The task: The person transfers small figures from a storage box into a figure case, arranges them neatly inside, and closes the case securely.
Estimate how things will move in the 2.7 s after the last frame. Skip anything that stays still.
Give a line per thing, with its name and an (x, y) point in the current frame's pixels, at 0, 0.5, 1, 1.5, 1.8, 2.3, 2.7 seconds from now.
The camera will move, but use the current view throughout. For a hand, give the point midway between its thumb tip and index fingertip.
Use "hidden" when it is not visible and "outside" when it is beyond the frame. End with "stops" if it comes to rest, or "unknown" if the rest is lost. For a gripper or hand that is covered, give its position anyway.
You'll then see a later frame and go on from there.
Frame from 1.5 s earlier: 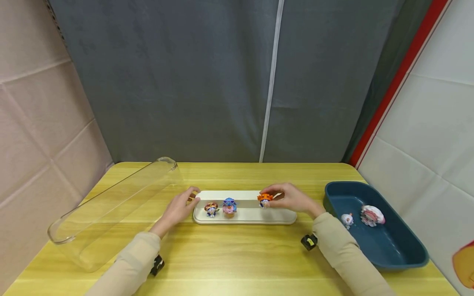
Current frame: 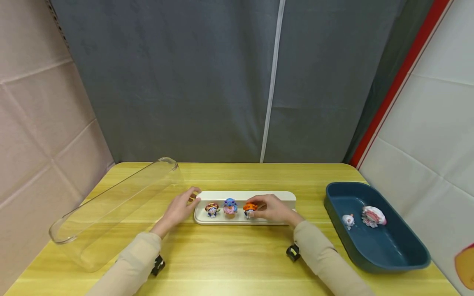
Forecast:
right hand: (247, 211) (246, 212) (246, 212) (246, 211) (253, 207) (270, 194) (285, 186)

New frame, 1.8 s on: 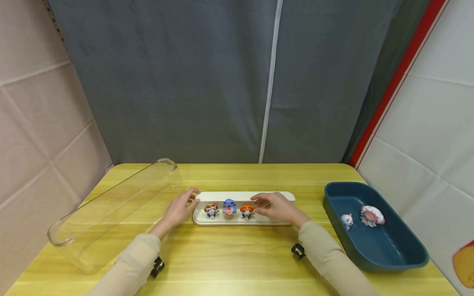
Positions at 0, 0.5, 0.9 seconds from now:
right hand: (253, 207) (269, 194) (283, 186)

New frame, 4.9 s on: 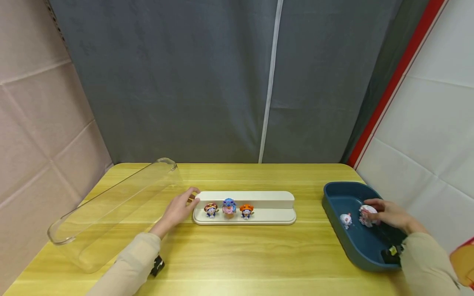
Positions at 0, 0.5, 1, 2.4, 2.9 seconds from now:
pink figure with large white hat: (369, 215) (368, 212) (366, 206) (347, 186) (331, 182)
right hand: (368, 212) (368, 209) (365, 201) (346, 181) (330, 177)

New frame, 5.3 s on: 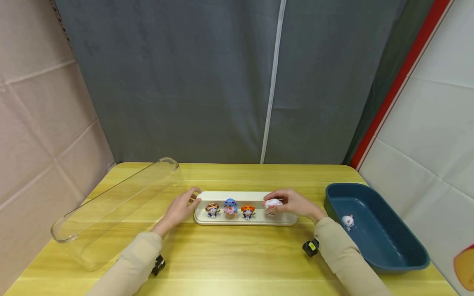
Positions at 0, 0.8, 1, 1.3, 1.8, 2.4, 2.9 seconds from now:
right hand: (269, 206) (262, 212) (262, 213) (262, 213) (264, 210) (267, 204) (275, 185)

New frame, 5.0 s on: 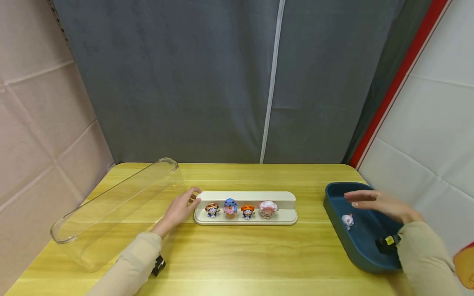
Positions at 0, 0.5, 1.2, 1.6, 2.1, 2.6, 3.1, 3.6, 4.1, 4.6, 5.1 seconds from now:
small white figure with blue feet: (347, 221) (347, 221) (347, 221) (347, 221) (347, 220) (348, 205) (346, 192) (333, 186) (316, 186) (302, 192) (292, 200)
right hand: (353, 201) (352, 213) (350, 219) (349, 220) (349, 219) (350, 203) (346, 190) (333, 182) (315, 183) (301, 189) (291, 199)

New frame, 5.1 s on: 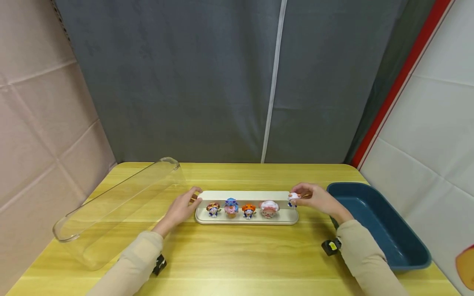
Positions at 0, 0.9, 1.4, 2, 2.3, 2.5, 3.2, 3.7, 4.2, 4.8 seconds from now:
small white figure with blue feet: (293, 200) (286, 211) stops
left hand: (201, 197) (201, 197) (201, 197) (201, 197) (201, 198) (201, 198) (198, 192) (188, 179) (164, 174) (142, 189)
right hand: (292, 199) (285, 211) (285, 211) (285, 209) (290, 207) (293, 206) (297, 212) (296, 219) stops

